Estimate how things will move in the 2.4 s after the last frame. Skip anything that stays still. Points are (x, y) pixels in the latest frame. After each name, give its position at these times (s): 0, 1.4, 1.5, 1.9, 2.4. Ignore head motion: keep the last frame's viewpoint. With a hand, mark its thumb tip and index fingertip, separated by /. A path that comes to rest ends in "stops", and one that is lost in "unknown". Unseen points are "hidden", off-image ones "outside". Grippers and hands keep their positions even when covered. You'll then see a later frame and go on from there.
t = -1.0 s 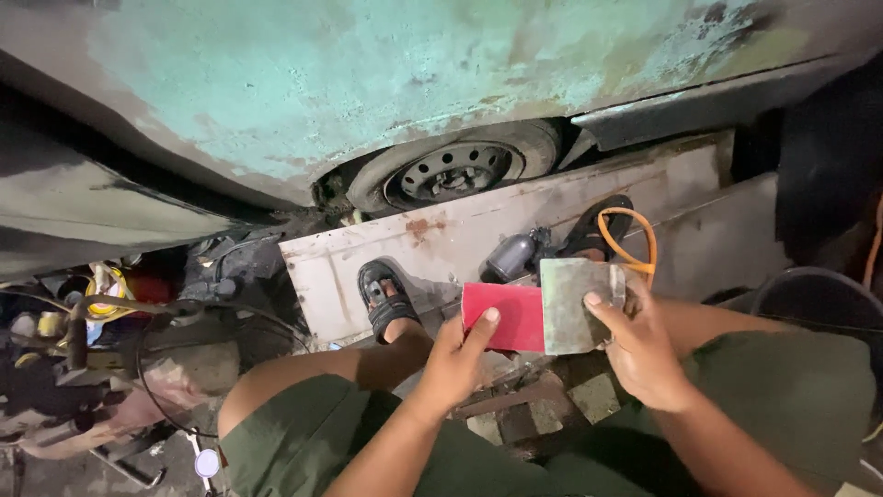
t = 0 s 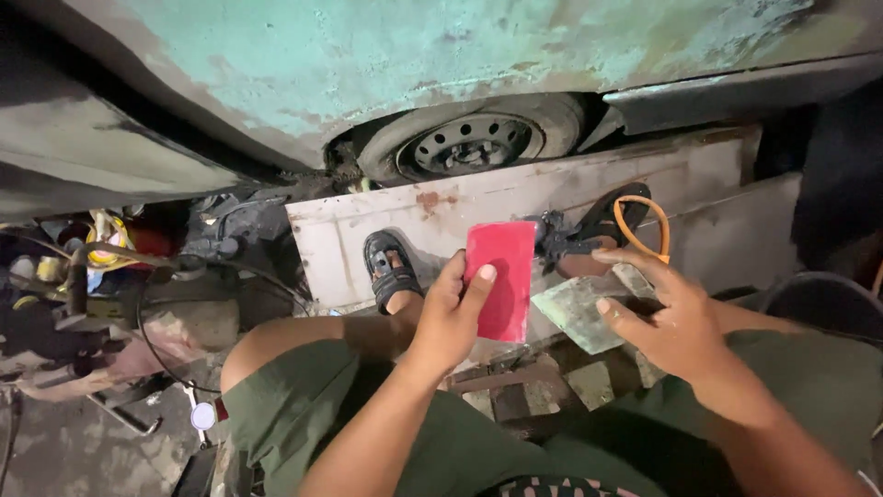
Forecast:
green-stained metal putty scraper: (593, 306) (563, 330) (552, 335) (579, 336) (563, 340)
left hand: (497, 269)/(491, 256) (491, 269)/(469, 259) (490, 265)/(474, 265) (480, 261)/(473, 286) (490, 267)/(481, 289)
right hand: (595, 296)/(604, 250) (563, 345)/(549, 297) (559, 357)/(544, 309) (593, 339)/(596, 293) (568, 341)/(570, 301)

